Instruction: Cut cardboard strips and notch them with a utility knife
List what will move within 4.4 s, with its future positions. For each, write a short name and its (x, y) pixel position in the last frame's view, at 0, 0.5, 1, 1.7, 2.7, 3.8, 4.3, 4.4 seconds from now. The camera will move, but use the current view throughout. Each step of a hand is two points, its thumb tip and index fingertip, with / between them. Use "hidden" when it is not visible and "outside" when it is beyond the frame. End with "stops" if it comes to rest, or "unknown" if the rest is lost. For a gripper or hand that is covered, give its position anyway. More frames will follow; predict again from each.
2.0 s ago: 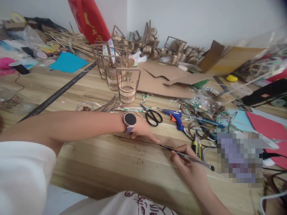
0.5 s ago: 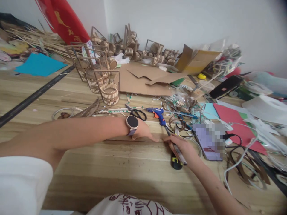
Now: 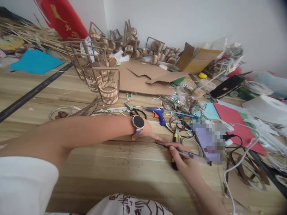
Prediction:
pen: (184, 153) (178, 147) (197, 150) (189, 146) (155, 113) stops
black and yellow utility knife: (176, 149) (176, 149) (176, 149) (176, 149) (176, 149) (158, 133) (155, 138) (155, 137)
wide cardboard strip: (141, 139) (141, 139) (142, 139) (142, 138) (142, 124) (134, 123) stops
left hand: (131, 137)/(158, 140) (131, 137)/(160, 140) (132, 136)/(160, 141) (132, 136)/(160, 141) (133, 119)/(135, 125) (124, 144)/(127, 142) stops
right hand: (170, 146)/(164, 147) (167, 141)/(163, 145) (183, 143)/(179, 146) (177, 140)/(174, 144) (172, 125)/(172, 127) (158, 127)/(153, 127) (155, 135)/(153, 131) (155, 136)/(153, 130)

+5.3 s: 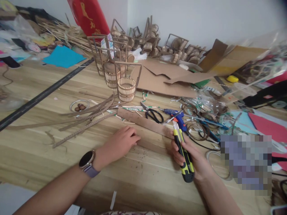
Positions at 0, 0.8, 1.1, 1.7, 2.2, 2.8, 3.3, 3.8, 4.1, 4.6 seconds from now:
black and yellow utility knife: (183, 153) (176, 156) (177, 157) (164, 148) (158, 144) (154, 143) (152, 144) (151, 143) (148, 143) (145, 143)
narrow cardboard strip: (148, 145) (147, 142) (147, 142) (144, 144) (142, 141) (141, 143) stops
left hand: (134, 142)/(138, 141) (134, 141)/(137, 140) (133, 144)/(138, 139) (129, 142)/(138, 138) (121, 135)/(137, 134) (121, 136)/(136, 135) (130, 138)/(137, 136) (130, 138)/(137, 136) (136, 126)/(142, 118) (141, 124)/(142, 111)
right hand: (179, 141)/(171, 134) (170, 142)/(165, 139) (164, 148)/(166, 149) (156, 150)/(161, 156) (153, 145)/(154, 147) (150, 144)/(151, 146) (149, 145)/(149, 144) (148, 145)/(149, 145) (150, 144)/(150, 146) (157, 147)/(149, 150)

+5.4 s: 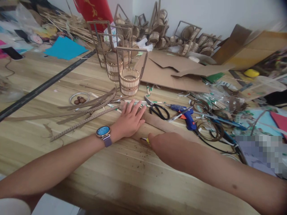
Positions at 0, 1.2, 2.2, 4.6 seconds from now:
black and yellow utility knife: (148, 142) (158, 146) (165, 149) (198, 169)
narrow cardboard strip: (142, 139) (146, 140) (152, 143) (156, 146)
left hand: (143, 120)/(145, 107) (142, 120)/(145, 108) (154, 132)/(156, 115) (152, 132)/(155, 117)
right hand: (165, 146)/(156, 149) (165, 151)/(156, 148) (175, 151)/(168, 151) (204, 168)/(203, 170)

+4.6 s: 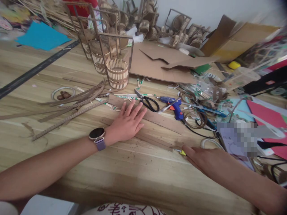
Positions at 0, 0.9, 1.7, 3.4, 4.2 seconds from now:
black and yellow utility knife: (184, 154) (156, 141) (142, 134) (182, 152) (191, 153)
narrow cardboard strip: (146, 137) (142, 136) (137, 133) (145, 137) (146, 138)
left hand: (142, 125)/(145, 110) (136, 113)/(139, 99) (135, 110)/(139, 100) (136, 117)/(143, 106) (139, 137)/(138, 135)
right hand: (189, 153)/(188, 155) (156, 142)/(158, 142) (147, 135)/(146, 136) (185, 152)/(182, 150) (189, 153)/(190, 154)

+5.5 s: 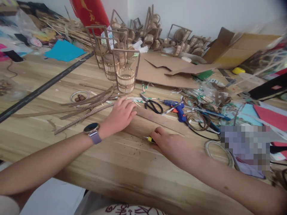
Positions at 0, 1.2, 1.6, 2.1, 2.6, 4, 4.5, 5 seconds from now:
black and yellow utility knife: (153, 140) hidden (149, 136) (149, 137) (150, 137) (162, 142) (169, 146) (178, 150)
narrow cardboard strip: (143, 134) (137, 133) (141, 133) (142, 134) (143, 135) (147, 137) stops
left hand: (135, 111)/(137, 107) (137, 115)/(138, 103) (137, 115)/(138, 103) (143, 119)/(144, 107) (144, 122)/(146, 108) (150, 127)/(152, 113) stops

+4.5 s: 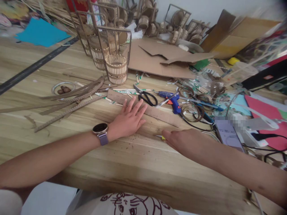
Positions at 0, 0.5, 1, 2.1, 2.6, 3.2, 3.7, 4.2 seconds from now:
black and yellow utility knife: (163, 139) (172, 142) (180, 146) (142, 130) (157, 136) (186, 144) (173, 127) (190, 138)
narrow cardboard strip: (142, 131) (141, 131) (141, 132) (137, 127) (138, 130) (139, 131) (137, 130) (129, 138)
left hand: (144, 120)/(146, 106) (143, 120)/(146, 106) (143, 120)/(145, 106) (135, 109)/(141, 102) (135, 111)/(142, 103) (135, 111)/(142, 103) (123, 125)/(122, 127) (119, 136)/(121, 139)

